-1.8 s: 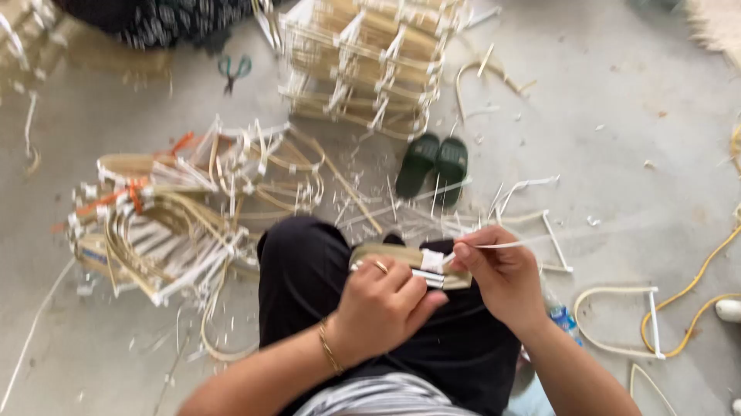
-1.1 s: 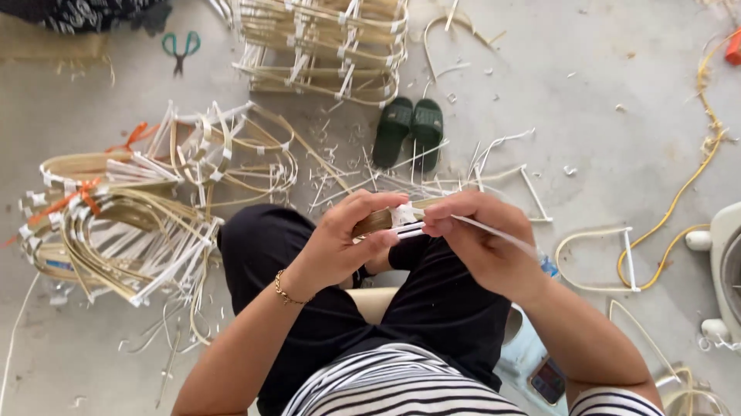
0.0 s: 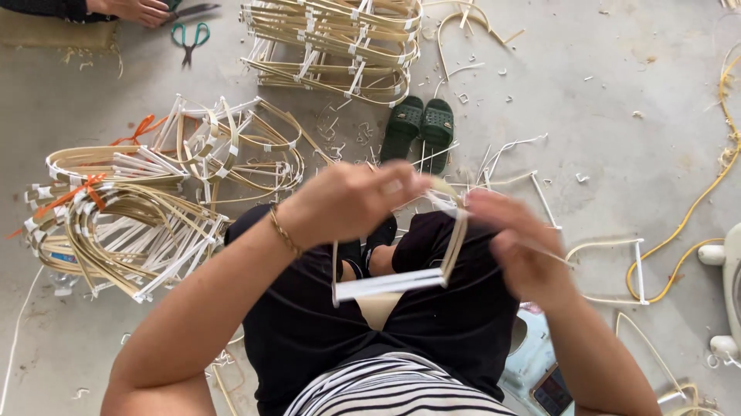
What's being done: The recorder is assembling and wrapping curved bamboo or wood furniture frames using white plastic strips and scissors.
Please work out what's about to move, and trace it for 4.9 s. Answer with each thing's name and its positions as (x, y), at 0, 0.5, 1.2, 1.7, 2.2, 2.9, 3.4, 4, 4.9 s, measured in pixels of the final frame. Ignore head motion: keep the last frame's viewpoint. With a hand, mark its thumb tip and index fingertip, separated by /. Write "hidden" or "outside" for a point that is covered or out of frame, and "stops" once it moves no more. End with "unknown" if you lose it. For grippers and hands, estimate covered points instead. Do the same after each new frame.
U-shaped bamboo frame with white crossbars: (399, 237) (446, 209) (438, 224) (442, 232) (444, 230) (447, 229) (445, 242) (451, 241) (435, 220)
white plastic binding strip: (515, 237) (387, 151) (383, 198) (382, 219) (380, 225) (379, 229) (384, 229) (372, 226) (378, 223)
left hand: (404, 199)/(428, 185) (375, 214)/(382, 214) (366, 225)/(373, 222) (370, 224)/(377, 222) (373, 225)/(379, 224) (370, 228)/(377, 227) (367, 223)/(372, 218) (370, 225)/(374, 223) (370, 220)/(375, 228)
right hand: (498, 235)/(475, 211) (376, 211)/(359, 185) (385, 221)/(384, 213) (379, 229)/(379, 224) (370, 233)/(369, 228) (383, 216)/(374, 202) (395, 242)/(390, 239) (379, 234)/(373, 223) (380, 215)/(374, 207)

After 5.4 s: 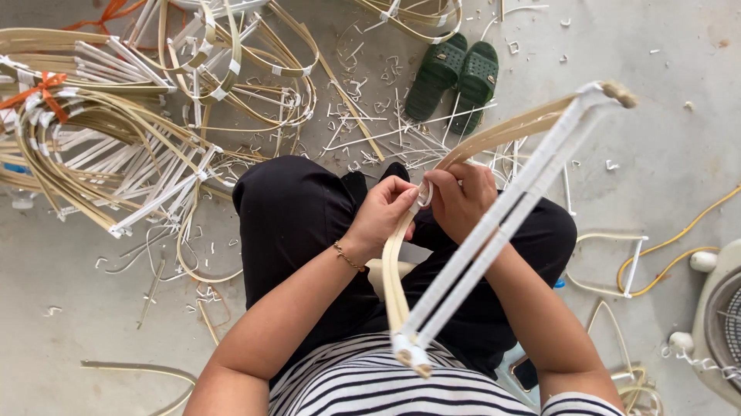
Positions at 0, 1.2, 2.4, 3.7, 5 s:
U-shaped bamboo frame with white crossbars: (475, 196) (489, 267) (584, 191) (578, 98) (503, 117)
white plastic binding strip: (425, 193) (473, 269) (595, 239) hidden hidden
green-handled scissors: hidden hidden (487, 237) (468, 280) (572, 277)
left hand: (414, 186)/(417, 193) (463, 231)/(483, 243) (594, 171)/(585, 206) (565, 86)/(558, 127) (493, 166)/(484, 173)
right hand: (434, 180)/(431, 174) (503, 289)/(507, 267) (485, 250)/(512, 243) (483, 291)/(490, 277) (622, 199)/(616, 201)

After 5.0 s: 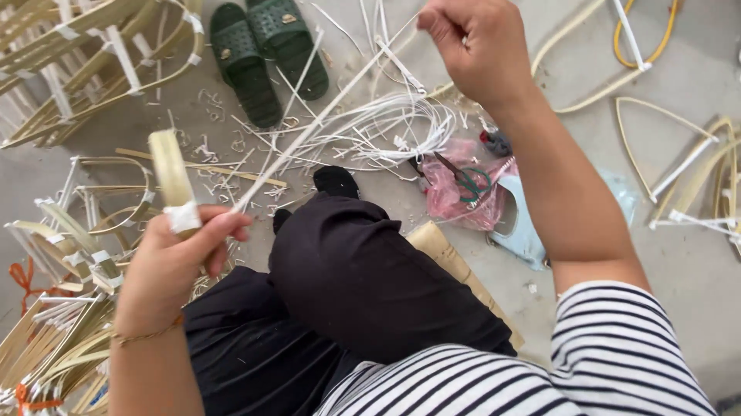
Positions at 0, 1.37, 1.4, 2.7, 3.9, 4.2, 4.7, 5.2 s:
U-shaped bamboo frame with white crossbars: (174, 185) (182, 138) (180, 139) outside (246, 290) (245, 291) (237, 302) (227, 319)
white plastic binding strip: (324, 113) (295, 160) (292, 161) (229, 160) (221, 212) (227, 235) (310, 314) (297, 349)
green-handled scissors: (463, 179) (394, 203) (389, 204) (436, 177) hidden hidden hidden hidden
left hand: (235, 220)/(246, 225) (249, 160)/(258, 145) (249, 160)/(259, 145) (47, 331)/(76, 320) (222, 305)/(244, 320) (225, 296)/(247, 306) (227, 301)/(240, 289) (228, 337)/(207, 321)
right hand: (421, 24)/(424, 29) (387, 216)/(366, 176) (379, 219)/(358, 178) outside (238, 243)/(231, 244) (230, 260)/(221, 257) (244, 310)/(236, 329) (248, 310)/(235, 328)

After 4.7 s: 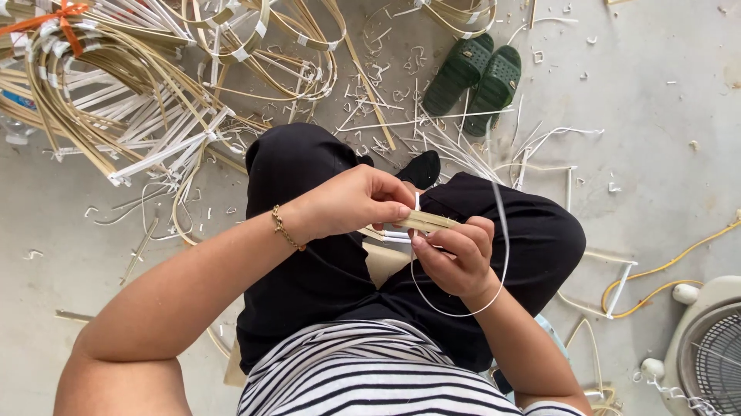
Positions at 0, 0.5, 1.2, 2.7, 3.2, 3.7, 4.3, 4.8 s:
U-shaped bamboo frame with white crossbars: (419, 224) (425, 229) (442, 228) (452, 233) (435, 229) (456, 237) (445, 236) (425, 237)
white plastic binding strip: (492, 295) (469, 302) (405, 171) (483, 147) (461, 285) (461, 174) (478, 247) (487, 139)
left hand: (406, 213)/(413, 218) (408, 237)/(431, 217) (416, 243)/(428, 208) (419, 233)/(430, 214) (420, 238)/(426, 222) (423, 242)/(436, 220) (422, 249)/(430, 229) (379, 211)/(431, 201)
right hand: (411, 233)/(413, 239) (417, 236)/(424, 240) (412, 202)/(425, 211) (475, 148)/(487, 157) (442, 236)/(447, 237) (476, 161)/(485, 174) (451, 195)/(450, 203) (414, 188)/(407, 195)

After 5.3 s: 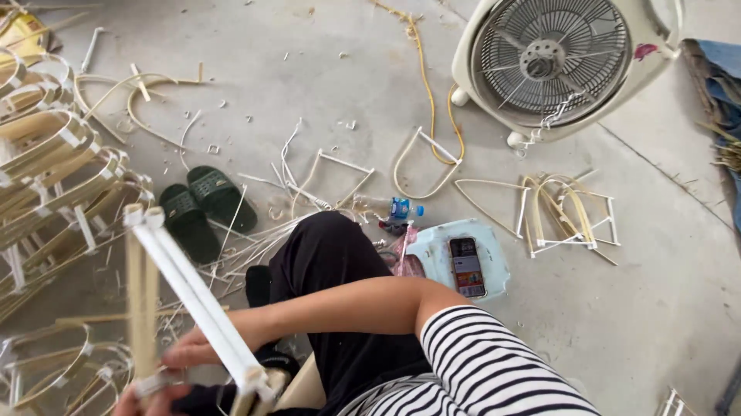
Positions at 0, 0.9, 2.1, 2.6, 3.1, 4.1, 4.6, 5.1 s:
U-shaped bamboo frame with white crossbars: (174, 306) (185, 325) (188, 314) (188, 315) (176, 322) (165, 326) (167, 326) (181, 312)
white plastic binding strip: (226, 237) (181, 287) (232, 308) (225, 308) (220, 321) (161, 359) (156, 351) (165, 342)
left hand: (152, 382)/(160, 366) (198, 381)/(214, 361) (204, 378)/(217, 360) (201, 379)/(213, 362) (191, 383)/(204, 363) (188, 385)/(202, 365) (188, 384)/(199, 361) (197, 377)/(210, 359)
right hand: (178, 361)/(181, 370) (180, 340)/(182, 331) (193, 382)/(184, 370) (195, 385)/(181, 367) (210, 398)/(188, 394) (215, 402)/(179, 413) (212, 404)/(190, 405) (216, 399)/(197, 397)

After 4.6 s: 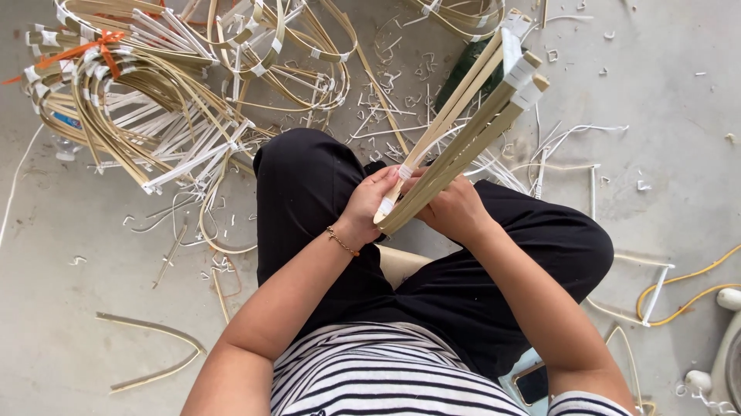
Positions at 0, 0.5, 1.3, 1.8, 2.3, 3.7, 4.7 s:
U-shaped bamboo frame with white crossbars: (454, 133) (465, 138) (411, 113) (383, 139) (449, 288) (380, 135) (397, 146)
white plastic binding strip: (440, 139) (447, 142) (435, 274) (465, 240) (443, 281) (486, 238) (532, 240)
green-handled scissors: hidden hidden hidden hidden hidden (494, 270) (549, 275)
left hand: (394, 169)/(413, 169) (393, 171)/(410, 175) (409, 170)/(420, 172) (432, 191)/(443, 190) (433, 262)/(437, 271) (419, 194)/(433, 198) (483, 189)/(496, 187)
right hand: (403, 206)/(402, 189) (405, 206)/(403, 190) (450, 235)/(448, 216) (481, 287)/(468, 312) (456, 330)/(449, 349) (478, 286)/(503, 268) (542, 279)/(555, 273)

